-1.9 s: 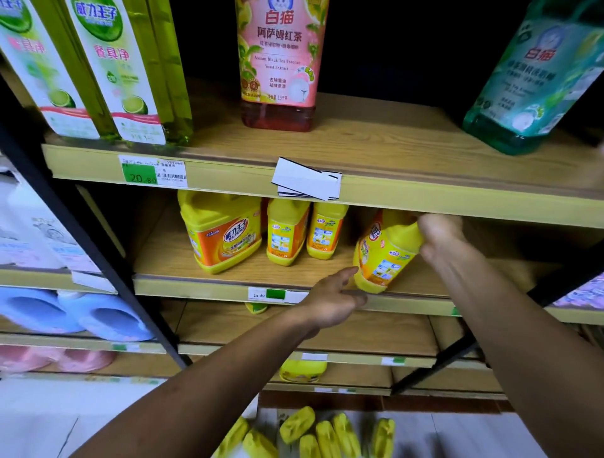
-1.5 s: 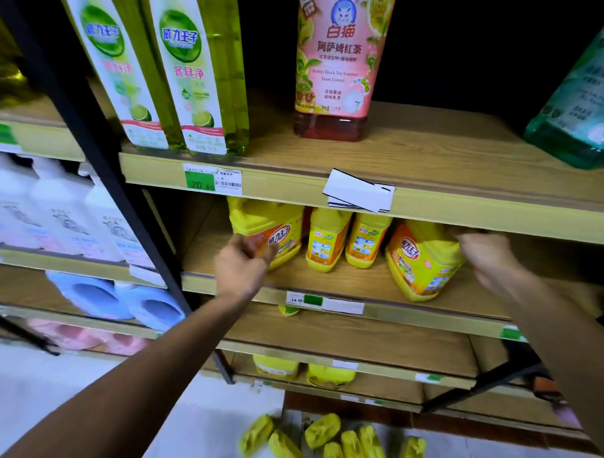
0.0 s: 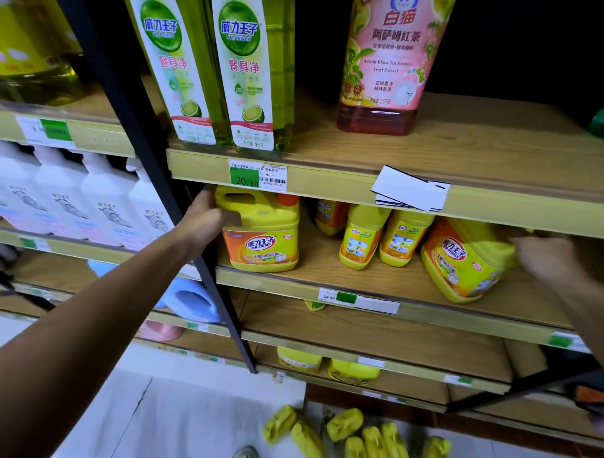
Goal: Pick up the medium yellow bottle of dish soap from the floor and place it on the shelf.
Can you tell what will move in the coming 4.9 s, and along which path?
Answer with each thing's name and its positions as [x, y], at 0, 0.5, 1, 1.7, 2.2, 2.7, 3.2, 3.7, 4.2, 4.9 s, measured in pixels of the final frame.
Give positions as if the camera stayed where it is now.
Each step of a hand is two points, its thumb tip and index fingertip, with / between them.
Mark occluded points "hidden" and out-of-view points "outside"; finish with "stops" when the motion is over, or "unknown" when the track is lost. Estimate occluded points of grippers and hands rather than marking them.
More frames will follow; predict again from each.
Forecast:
yellow dish soap jug with red pump: [464, 259] [466, 258] [462, 259] [477, 251] stops
yellow dish soap jug with red pump: [260, 230] [254, 233] [248, 232] [246, 226] [245, 226] [244, 226] [246, 226] [243, 227] [239, 227] [238, 228]
yellow dish soap jug with red pump: hidden hidden [287, 214] [287, 214] [293, 218] [298, 222] [309, 234] [316, 238] [314, 239] [311, 239]
left hand: [240, 221]/[236, 191] [229, 196]/[235, 180] [229, 197]/[233, 176] [244, 237]/[231, 207] unknown
right hand: [522, 246]/[528, 253] [508, 237]/[500, 248] [507, 237]/[520, 250] [287, 220]/[295, 207] unknown

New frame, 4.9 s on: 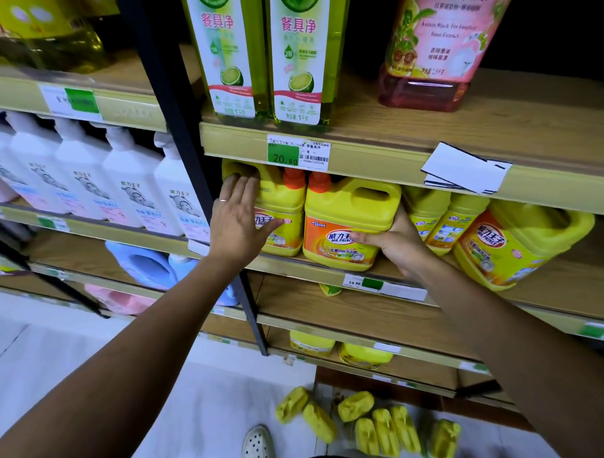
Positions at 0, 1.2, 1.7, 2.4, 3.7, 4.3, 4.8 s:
yellow dish soap jug with red pump: [514, 244] [514, 244] [514, 244] [514, 244] [514, 244] [523, 246] [584, 254]
yellow dish soap jug with red pump: [425, 212] [425, 212] [425, 212] [425, 212] [425, 212] [429, 224] [431, 224]
yellow dish soap jug with red pump: [347, 222] [356, 222] [351, 210] [347, 218] [349, 222] stops
left hand: [285, 219]/[250, 184] [274, 235]/[271, 208] [356, 215]/[327, 183] [343, 222]/[331, 178] [376, 241]/[382, 220] [438, 254]/[410, 222] [432, 258]/[403, 215]
right hand: [345, 236]/[368, 198] [351, 238]/[385, 220] [340, 254]/[362, 212] [362, 218]/[368, 200] [426, 207]/[451, 221] [505, 259]/[559, 252] [551, 266]/[597, 266]

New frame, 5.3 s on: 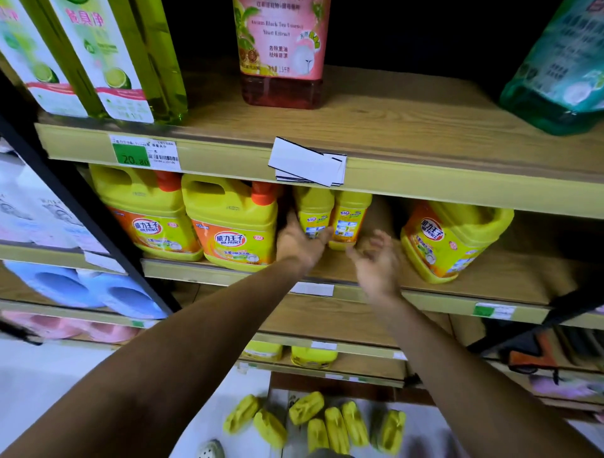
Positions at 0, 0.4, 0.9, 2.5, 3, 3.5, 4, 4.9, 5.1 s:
yellow dish soap jug with red pump: [314, 213] [320, 213] [365, 220] [334, 220] [334, 220] [334, 220] [334, 220] [376, 228] [383, 229]
yellow dish soap jug with red pump: [348, 219] [356, 215] [407, 232] [419, 231] stops
yellow dish soap jug with red pump: hidden hidden [288, 201] [296, 212] [305, 234] [316, 229] [302, 229] stops
left hand: [331, 227]/[299, 212] [337, 228]/[299, 217] [375, 240]/[338, 217] [232, 222]/[225, 186] [239, 216]/[227, 183] [240, 217]/[223, 185] [242, 216]/[218, 185] stops
right hand: [344, 249]/[367, 235] [336, 224]/[363, 222] [382, 246]/[427, 232] [309, 169]/[314, 162] [306, 202]/[307, 204] [296, 253]/[331, 234] [336, 252]/[369, 243] [360, 249]/[392, 251] [365, 249]/[398, 250]

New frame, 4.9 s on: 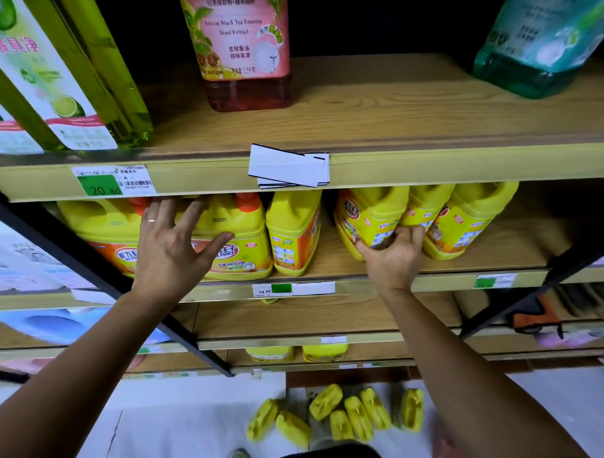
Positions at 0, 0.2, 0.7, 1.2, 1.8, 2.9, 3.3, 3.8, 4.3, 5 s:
yellow dish soap jug with red pump: [370, 221] [377, 221] [374, 219] [378, 216] [378, 216] [378, 216] [378, 216] [378, 216] [383, 217] [384, 218]
yellow dish soap jug with red pump: [294, 231] [294, 231] [294, 231] [294, 223] [309, 226] [309, 231] [309, 235] [311, 230] stops
left hand: [228, 229]/[198, 204] [228, 229]/[197, 201] [229, 229]/[201, 201] [240, 241]/[207, 207] [240, 244]/[198, 211] [240, 245]/[197, 211] [238, 246]/[197, 212] [228, 256]/[198, 218] [278, 299]/[287, 290] [302, 371]/[313, 367]
right hand: [355, 241]/[387, 238] [360, 241]/[393, 237] [361, 242]/[396, 233] [304, 249]/[325, 195] [287, 248]/[348, 221] [317, 247]/[331, 224] [319, 252]/[330, 225] [334, 258]/[348, 239] [363, 226]/[407, 209] [384, 231]/[401, 210]

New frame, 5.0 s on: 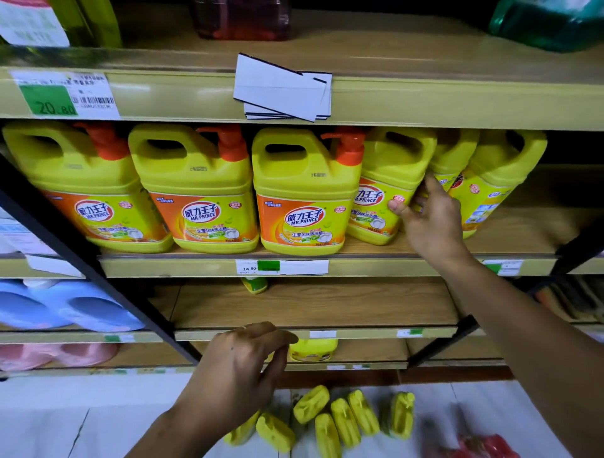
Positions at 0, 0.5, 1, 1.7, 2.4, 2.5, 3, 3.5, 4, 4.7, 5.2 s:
yellow dish soap jug with red pump: [493, 181] [493, 181] [493, 181] [500, 192] [500, 193] [498, 192] [497, 192] [492, 196] [493, 200] [459, 233] [459, 233]
yellow dish soap jug with red pump: [387, 186] [383, 188] [382, 189] [382, 189] [380, 186] [378, 186] [388, 189] [386, 192] [391, 196] [398, 209] [398, 209]
left hand: [287, 348]/[301, 345] [373, 306]/[382, 294] unknown

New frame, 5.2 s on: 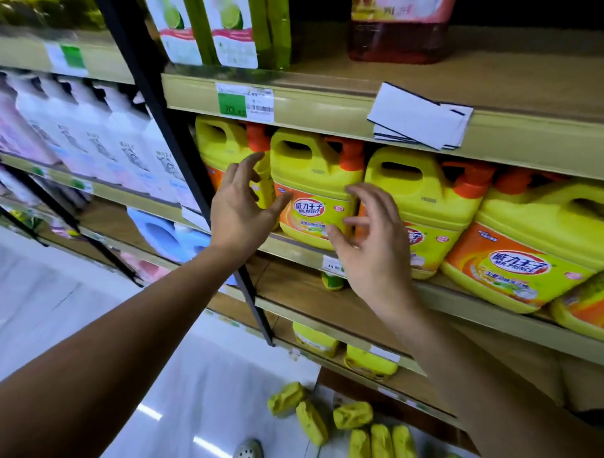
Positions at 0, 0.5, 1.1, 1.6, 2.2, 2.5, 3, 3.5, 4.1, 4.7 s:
yellow dish soap jug with red pump: [231, 162] [243, 171] [247, 170] [244, 168] stops
yellow dish soap jug with red pump: [313, 189] [312, 184] [319, 180] [328, 177] [315, 168] [303, 163] [294, 158] [296, 156] [301, 158] [295, 157]
left hand: [291, 192]/[260, 154] [260, 174]/[241, 144] [263, 186]/[244, 147] stops
right hand: [325, 227]/[342, 191] [302, 190]/[301, 136] [305, 198]/[317, 154] [300, 216]/[361, 209] [302, 192]/[341, 183] [291, 195]/[320, 176] [288, 195]/[303, 173] [284, 195]/[299, 159] [300, 152]/[289, 159] [288, 155]/[281, 149]

